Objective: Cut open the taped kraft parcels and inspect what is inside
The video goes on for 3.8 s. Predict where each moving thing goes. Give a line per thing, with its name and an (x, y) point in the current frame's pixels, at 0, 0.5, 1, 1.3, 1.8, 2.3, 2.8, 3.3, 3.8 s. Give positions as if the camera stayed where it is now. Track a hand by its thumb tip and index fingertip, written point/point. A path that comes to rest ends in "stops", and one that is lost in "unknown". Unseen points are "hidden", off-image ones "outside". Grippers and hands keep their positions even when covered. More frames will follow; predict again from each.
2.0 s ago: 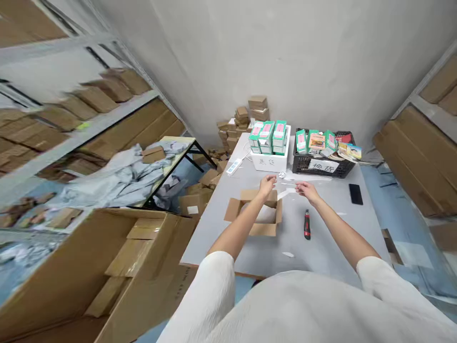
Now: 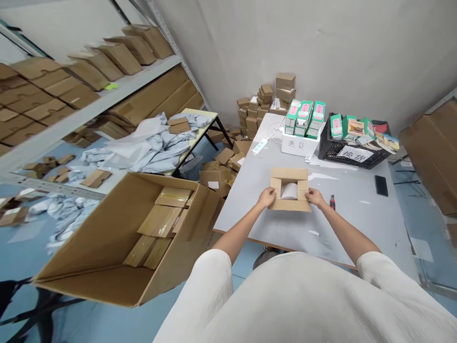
open kraft box with white paper inside: (289, 190) (276, 186) (248, 176) (226, 169) hidden hidden hidden hidden hidden
left hand: (275, 194)/(277, 192) (261, 193)/(263, 188) (233, 182)/(236, 178) (212, 174)/(215, 170) (207, 170)/(207, 166) (205, 182)/(207, 178) (198, 211)/(199, 206) (172, 239)/(173, 232) (145, 263)/(148, 254)

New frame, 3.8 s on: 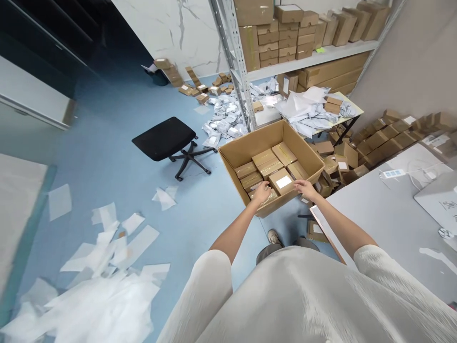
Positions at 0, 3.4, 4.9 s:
large kraft parcel with white label: (282, 181) (275, 171) (361, 201)
left hand: (269, 188)/(270, 183) (273, 175)/(268, 172) (353, 196)/(356, 185)
right hand: (292, 184)/(293, 183) (281, 165)/(280, 165) (377, 200)/(374, 199)

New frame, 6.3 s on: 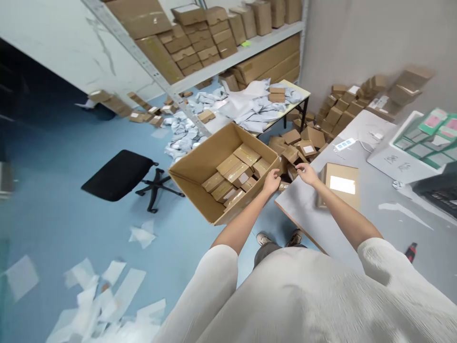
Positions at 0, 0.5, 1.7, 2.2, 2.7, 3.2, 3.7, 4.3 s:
taped kraft parcel with white label: (234, 199) (234, 199) (242, 204) (245, 207) (242, 204) (235, 191) (224, 174) (249, 161)
left hand: (279, 179)/(280, 170) (231, 189)/(231, 181) unknown
right hand: (299, 171)/(294, 169) (257, 177)/(255, 176) (246, 198)/(247, 195) (255, 206)/(252, 201) (249, 203)/(247, 198) (243, 187)/(245, 184) (238, 169)/(240, 165) (274, 158)/(276, 154)

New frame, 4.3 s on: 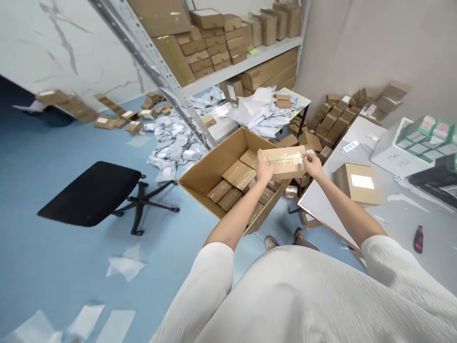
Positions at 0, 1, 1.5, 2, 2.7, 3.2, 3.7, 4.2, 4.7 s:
taped kraft parcel with white label: (284, 162) (335, 181) (342, 181) stops
right hand: (302, 159)/(302, 156) (340, 183)/(337, 180) (304, 180)/(298, 176) (274, 183)/(269, 181) (263, 180)/(261, 180) (258, 185)/(255, 183) (258, 184)/(253, 182) (257, 180)/(253, 176) (258, 181)/(255, 177)

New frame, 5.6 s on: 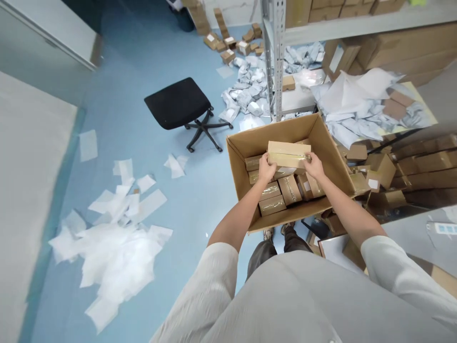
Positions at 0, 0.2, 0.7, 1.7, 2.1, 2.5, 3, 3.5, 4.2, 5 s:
taped kraft parcel with white label: (289, 154) (304, 152) (368, 205) (368, 284) (370, 316) (382, 318) (383, 303) (393, 304) (400, 317) outside
left hand: (274, 165)/(271, 152) (284, 161)/(283, 145) (345, 195)/(354, 175) (352, 261)/(354, 240) (351, 292)/(357, 271) (357, 302)/(364, 280) (352, 283)/(362, 271) (365, 280)/(371, 277) (370, 308)/(385, 296) (375, 342)/(395, 331)
right hand: (305, 160)/(304, 154) (322, 163)/(322, 155) (393, 225)/(395, 215) (411, 310)/(397, 288) (401, 336)/(395, 316) (395, 331)/(398, 314) (393, 318)/(395, 299) (401, 317)/(404, 301) (389, 326)/(398, 312) (401, 334)/(413, 329)

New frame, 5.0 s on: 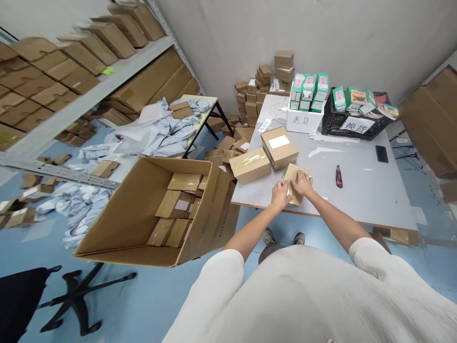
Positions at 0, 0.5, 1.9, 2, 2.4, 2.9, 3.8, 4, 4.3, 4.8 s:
taped kraft parcel with white label: (250, 165) (250, 165) (246, 164) (246, 163) (247, 164) (256, 178) (266, 183) (268, 181) (265, 180) (247, 179)
taped kraft parcel with white label: (294, 183) (306, 186) (309, 184) (309, 184) (309, 184) (309, 184) (308, 182) (306, 183) (293, 184) (275, 182)
left hand: (292, 197)/(288, 181) (296, 193)/(293, 182) (243, 167)/(246, 161) (243, 167)/(245, 159) (245, 172)/(243, 160) (256, 186)/(254, 176) (266, 199)/(269, 186) (272, 197)/(272, 185) (268, 199)/(270, 187) (253, 197)/(254, 185)

